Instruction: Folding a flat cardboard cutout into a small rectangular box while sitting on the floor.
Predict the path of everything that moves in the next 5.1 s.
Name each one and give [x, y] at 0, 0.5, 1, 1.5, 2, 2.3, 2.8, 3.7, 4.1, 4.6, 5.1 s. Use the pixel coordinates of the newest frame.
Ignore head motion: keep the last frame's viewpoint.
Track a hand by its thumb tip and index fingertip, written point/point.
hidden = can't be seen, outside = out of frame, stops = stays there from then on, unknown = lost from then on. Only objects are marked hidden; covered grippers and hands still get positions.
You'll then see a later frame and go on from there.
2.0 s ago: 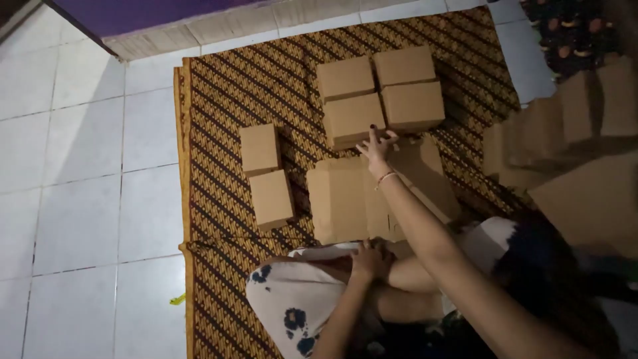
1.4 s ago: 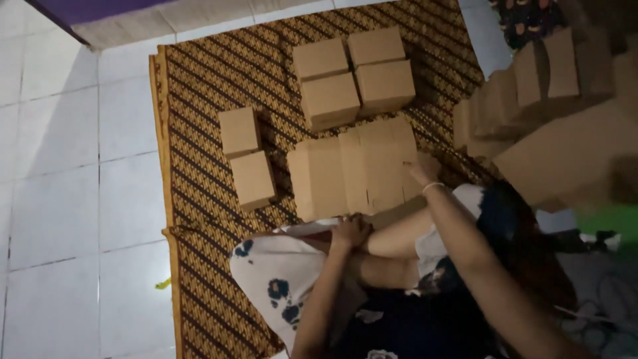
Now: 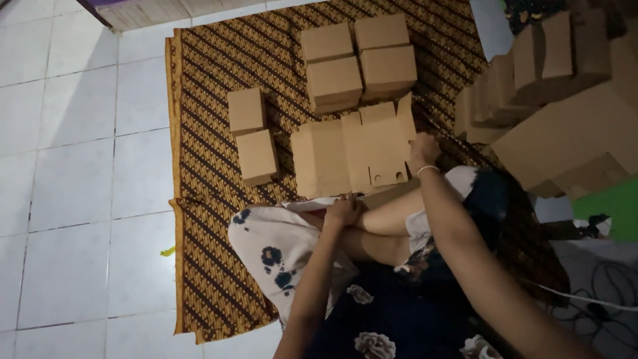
flat brown cardboard box cutout: [357, 152] [356, 153] [356, 145] [362, 120] [343, 168] [336, 195] [367, 192] [349, 192] [346, 186] [345, 193] [338, 166]
left hand: [360, 205]/[352, 199] [358, 207]/[350, 200] [359, 205]/[351, 198] [346, 196]/[344, 196] [362, 209]/[326, 177] [327, 213]/[328, 192] [332, 223]/[341, 200] [337, 189]/[345, 208] [339, 204]/[341, 204] [330, 200]/[334, 200] [346, 196]/[343, 184]
right hand: [412, 142]/[415, 138] [414, 141]/[412, 139] [410, 133]/[407, 129] [425, 130]/[428, 118] [352, 237]/[345, 228] [365, 212]/[353, 187] [401, 166]/[399, 167] [378, 186]/[378, 188] [384, 183]/[385, 182] [386, 174]/[390, 176] [390, 166]/[393, 170]

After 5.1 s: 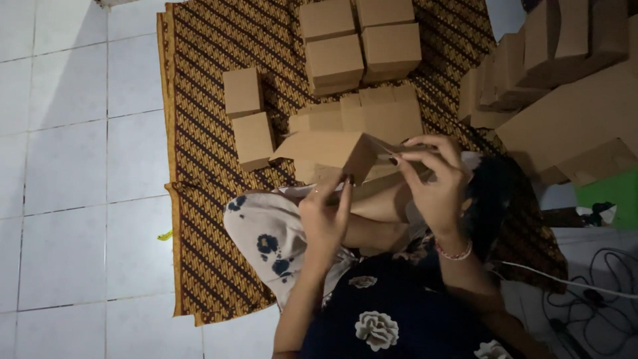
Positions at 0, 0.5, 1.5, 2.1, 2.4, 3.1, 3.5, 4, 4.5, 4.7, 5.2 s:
flat brown cardboard box cutout: [344, 156] [341, 156] [340, 156] [340, 158] [338, 157] [333, 156] [361, 154] [387, 156] [348, 163] [355, 154] [360, 158]
left hand: [349, 185]/[346, 172] [362, 185]/[361, 172] [363, 182]/[362, 167] [362, 183]/[355, 167] [368, 181]/[361, 165] [372, 180]/[367, 158] [310, 180]/[324, 170] [359, 192]/[347, 175] [389, 207]/[382, 194] [394, 199]/[381, 192] [397, 199]/[387, 190]
right hand: [396, 153]/[399, 158] [384, 163]/[390, 164] [380, 162]/[383, 162] [385, 165]/[381, 163] [378, 165]/[374, 163] [385, 161]/[385, 161] [426, 147]/[426, 149] [451, 149]/[458, 142] [391, 203]/[387, 172] [374, 201]/[372, 192] [393, 183]/[389, 185]

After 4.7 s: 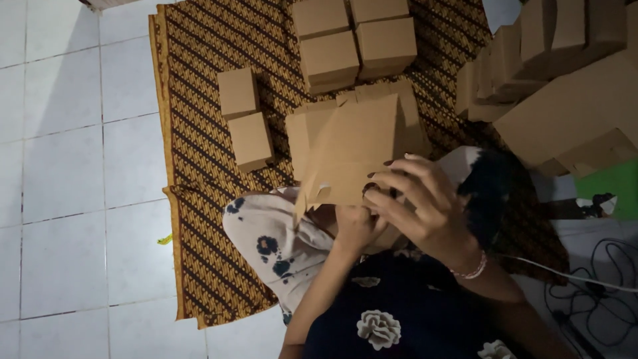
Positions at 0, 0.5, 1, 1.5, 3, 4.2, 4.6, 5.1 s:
flat brown cardboard box cutout: [351, 153] [356, 156] [354, 154] [359, 162] [357, 164] [359, 159] stops
left hand: [392, 197]/[378, 190] [395, 196]/[385, 187] [390, 189]/[381, 189] [382, 176]/[380, 185] [375, 172]/[381, 179] [387, 160]/[377, 183] [385, 160]/[367, 190] [382, 171]/[383, 182]
right hand: [371, 199]/[369, 190] [390, 181]/[385, 183] [400, 175]/[387, 176] [399, 166]/[392, 167] [389, 169]/[387, 170] [399, 169]/[393, 165] stops

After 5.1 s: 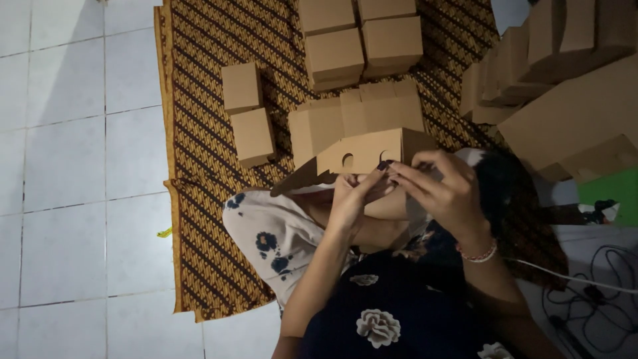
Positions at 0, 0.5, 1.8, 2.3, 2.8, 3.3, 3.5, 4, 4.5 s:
flat brown cardboard box cutout: [361, 156] [365, 150] [359, 167] [361, 179] [362, 180] [363, 174] [366, 168] [361, 167] [356, 174]
left hand: [384, 169]/[384, 180] [392, 171]/[386, 171] [395, 188]/[391, 192] [389, 186]/[379, 178] [348, 169]/[357, 164] [348, 167]/[355, 158] [353, 166]/[360, 161] [367, 175]/[366, 169] [361, 191]/[365, 177]
right hand: [399, 169]/[399, 164] [404, 171]/[402, 172] [383, 177]/[381, 164] [402, 171]/[390, 164] [413, 165]/[394, 162] [405, 159]/[396, 156] [406, 153]/[399, 150] [389, 154]/[388, 153] [381, 156]/[381, 154]

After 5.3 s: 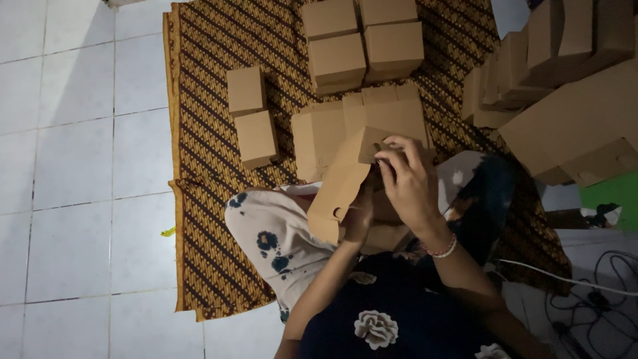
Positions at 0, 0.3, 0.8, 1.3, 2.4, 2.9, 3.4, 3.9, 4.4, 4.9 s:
flat brown cardboard box cutout: [353, 176] [353, 172] [354, 172] [349, 169] [356, 173] [364, 180] [365, 168] [366, 175] [359, 163] [355, 169]
left hand: [363, 189]/[367, 182] [345, 194]/[350, 179] [360, 191]/[367, 173] [374, 174]/[361, 172] [374, 178]/[369, 166] [351, 160]/[360, 171] [354, 166]/[355, 180] [360, 170]/[357, 175] [359, 172]/[354, 162] [365, 180]/[361, 165]
right hand: [380, 159]/[378, 158] [379, 161]/[378, 160] [380, 161]/[380, 163] [380, 173]/[372, 164] [376, 151]/[373, 151] [382, 152]/[382, 156] [387, 149]/[385, 152] [390, 150]/[388, 150] [381, 157]/[384, 159] [379, 160]/[383, 161]

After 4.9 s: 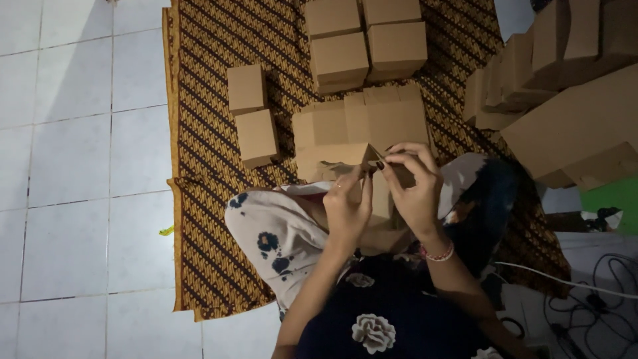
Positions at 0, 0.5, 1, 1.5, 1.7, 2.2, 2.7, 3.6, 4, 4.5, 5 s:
flat brown cardboard box cutout: [357, 168] [357, 166] [349, 160] [344, 158] [341, 156] [351, 156] [385, 143] [372, 149] [361, 157] [355, 164] [354, 168]
left hand: [366, 179]/[362, 163] [371, 174]/[365, 159] [363, 173]/[357, 156] [362, 173]/[352, 153] [365, 173]/[353, 149] [381, 175]/[375, 154] [340, 162]/[332, 142] [326, 156]/[327, 131] [339, 146]/[344, 137] [325, 154]/[327, 145] [321, 157]/[324, 139]
right hand: [381, 159]/[385, 160] [381, 159]/[384, 160] [376, 160]/[375, 159] [367, 164]/[362, 159] [366, 165]/[363, 157] [381, 164]/[379, 162] [425, 154]/[429, 153] [438, 169]/[457, 138] [384, 153]/[388, 118] [385, 143]/[357, 129] [383, 149]/[360, 142]

